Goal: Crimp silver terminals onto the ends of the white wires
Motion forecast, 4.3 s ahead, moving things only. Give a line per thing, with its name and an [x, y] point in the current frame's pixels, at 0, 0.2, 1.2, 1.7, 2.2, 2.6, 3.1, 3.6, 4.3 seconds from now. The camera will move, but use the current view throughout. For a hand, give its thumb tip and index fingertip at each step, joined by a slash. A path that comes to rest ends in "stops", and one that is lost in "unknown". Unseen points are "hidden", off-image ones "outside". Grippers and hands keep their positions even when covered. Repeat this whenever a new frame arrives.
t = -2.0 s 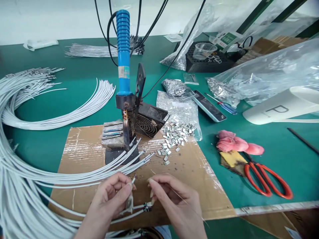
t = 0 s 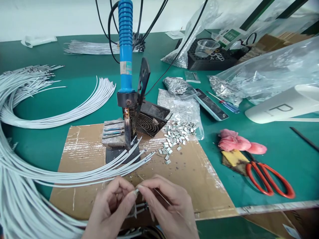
white cable: [134, 193] [135, 194] [121, 198] [122, 199] [132, 186] [119, 193] [122, 196] [118, 196] [117, 195]
small silver connector: [138, 190] [140, 190] [139, 188] [139, 188] [135, 185] [139, 180] [141, 188] [137, 188] hidden
thin solder wire: [164, 200] [167, 203] [165, 195] [172, 201] [144, 182] [172, 191] [170, 201] [168, 202] [177, 196]
small metal connector holder: [134, 211] [130, 216] hidden hidden [129, 206] hidden hidden hidden hidden
left hand: [139, 189]/[132, 203] [138, 189]/[130, 205] [137, 189]/[129, 203] [142, 188]/[132, 202] [141, 181]/[132, 187] [138, 187]/[132, 189] [140, 192]/[135, 194] [143, 185]/[129, 193] [140, 186]/[128, 194]
right hand: [139, 185]/[137, 198] [147, 180]/[146, 194] [133, 195]/[136, 199] [139, 190]/[140, 201] [141, 192]/[133, 189] [143, 179]/[139, 181] [146, 188]/[135, 191] [139, 187]/[129, 182] [149, 182]/[143, 180]

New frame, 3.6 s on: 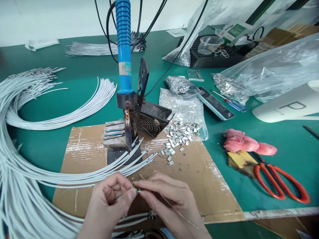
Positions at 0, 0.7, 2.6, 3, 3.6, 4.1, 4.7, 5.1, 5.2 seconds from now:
white cable: [119, 199] [118, 197] [121, 203] [120, 200] [120, 199] [120, 197] [120, 194] [119, 187] [118, 186]
small silver connector: [139, 191] hidden [138, 190] [139, 190] [139, 190] [152, 187] [139, 185] [137, 179] [136, 176]
thin solder wire: [170, 205] [180, 200] [148, 191] [170, 206] [171, 204] [179, 199] [167, 199] [157, 174] [155, 172]
small metal connector holder: hidden hidden hidden hidden hidden [138, 196] [136, 183] [134, 177] [133, 175]
left hand: [144, 188]/[131, 196] [141, 188]/[129, 197] [139, 185]/[132, 197] [145, 188]/[131, 197] [144, 191]/[131, 196] [142, 191]/[132, 195] [136, 185]/[134, 193] [136, 180]/[131, 187] [135, 178]/[130, 185]
right hand: [141, 189]/[130, 184] [150, 184]/[144, 182] [141, 193]/[136, 195] [144, 190]/[140, 190] [145, 190]/[139, 190] [152, 179]/[149, 183] [142, 179]/[136, 177] [161, 176]/[142, 167] [162, 173]/[149, 164]

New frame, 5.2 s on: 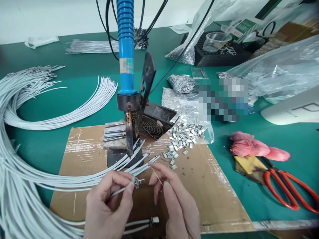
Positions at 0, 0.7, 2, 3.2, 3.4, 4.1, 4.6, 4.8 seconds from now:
white cable: [118, 192] [113, 176] [112, 171] stops
small silver connector: [137, 182] [132, 164] [128, 160] stops
thin solder wire: [158, 177] [155, 185] hidden [160, 183] stops
small metal connector holder: [134, 180] [127, 164] [125, 158] stops
left hand: [136, 184]/[131, 191] [129, 167]/[126, 173] [127, 162]/[124, 166] stops
right hand: [165, 180]/[151, 169] [146, 175]/[150, 189] unknown

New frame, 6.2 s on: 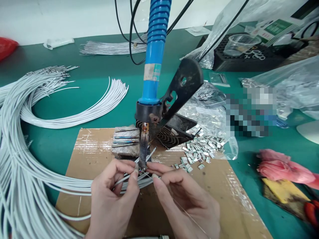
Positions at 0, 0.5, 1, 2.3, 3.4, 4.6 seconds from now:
right hand: [154, 176]/[156, 190] [154, 176]/[156, 190] [153, 176]/[156, 190] [152, 177]/[154, 190] [151, 179]/[153, 189] [150, 178]/[150, 185]

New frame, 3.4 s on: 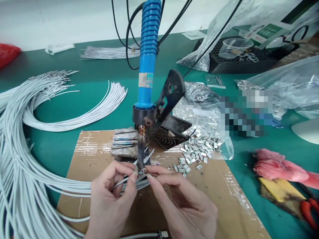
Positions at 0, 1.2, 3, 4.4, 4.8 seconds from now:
white cable: [122, 181] [121, 181] outside outside hidden
white cable: hidden hidden hidden [104, 205] outside
small silver connector: [142, 173] [141, 173] outside stops
small silver connector: hidden hidden [183, 177] [204, 193] [178, 220]
thin solder wire: [173, 202] [173, 204] [222, 216] [257, 233] [212, 231]
small metal connector holder: [136, 169] [136, 169] [96, 211] [94, 192] outside
left hand: [135, 174]/[133, 180] [136, 174]/[135, 179] [104, 213]/[101, 198] [94, 210]/[97, 208] [157, 233]/outside
right hand: [150, 179]/[151, 189] [148, 179]/[148, 185] [182, 180]/[185, 183] [203, 191]/[204, 190] [173, 209]/[173, 212]

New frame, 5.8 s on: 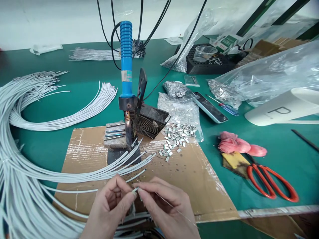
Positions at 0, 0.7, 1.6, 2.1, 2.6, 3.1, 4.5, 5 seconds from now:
white cable: [77, 214] [118, 205] [132, 193] [118, 206] [119, 208] [130, 188] [116, 195] [118, 191]
small silver connector: [137, 189] [138, 190] [136, 191] [136, 199] [137, 191] [133, 188] [136, 188] [136, 185]
thin solder wire: [168, 203] [169, 205] [164, 204] [169, 209] [168, 208] [159, 210] [167, 196] [166, 196]
small metal connector holder: [133, 208] [131, 210] [130, 211] [129, 210] [127, 209] [126, 208] [133, 186] [133, 182]
left hand: [139, 188]/[129, 200] [136, 191]/[128, 203] [136, 191]/[126, 203] [138, 195]/[128, 210] [137, 191]/[128, 210] [138, 184]/[130, 191] [139, 188]/[131, 195] [137, 187]/[130, 192]
right hand: [138, 189]/[130, 187] [141, 187]/[134, 184] [135, 191]/[130, 191] [134, 202]/[136, 210] [138, 192]/[136, 204] [137, 192]/[131, 189] [138, 182]/[133, 182] [141, 180]/[134, 180]

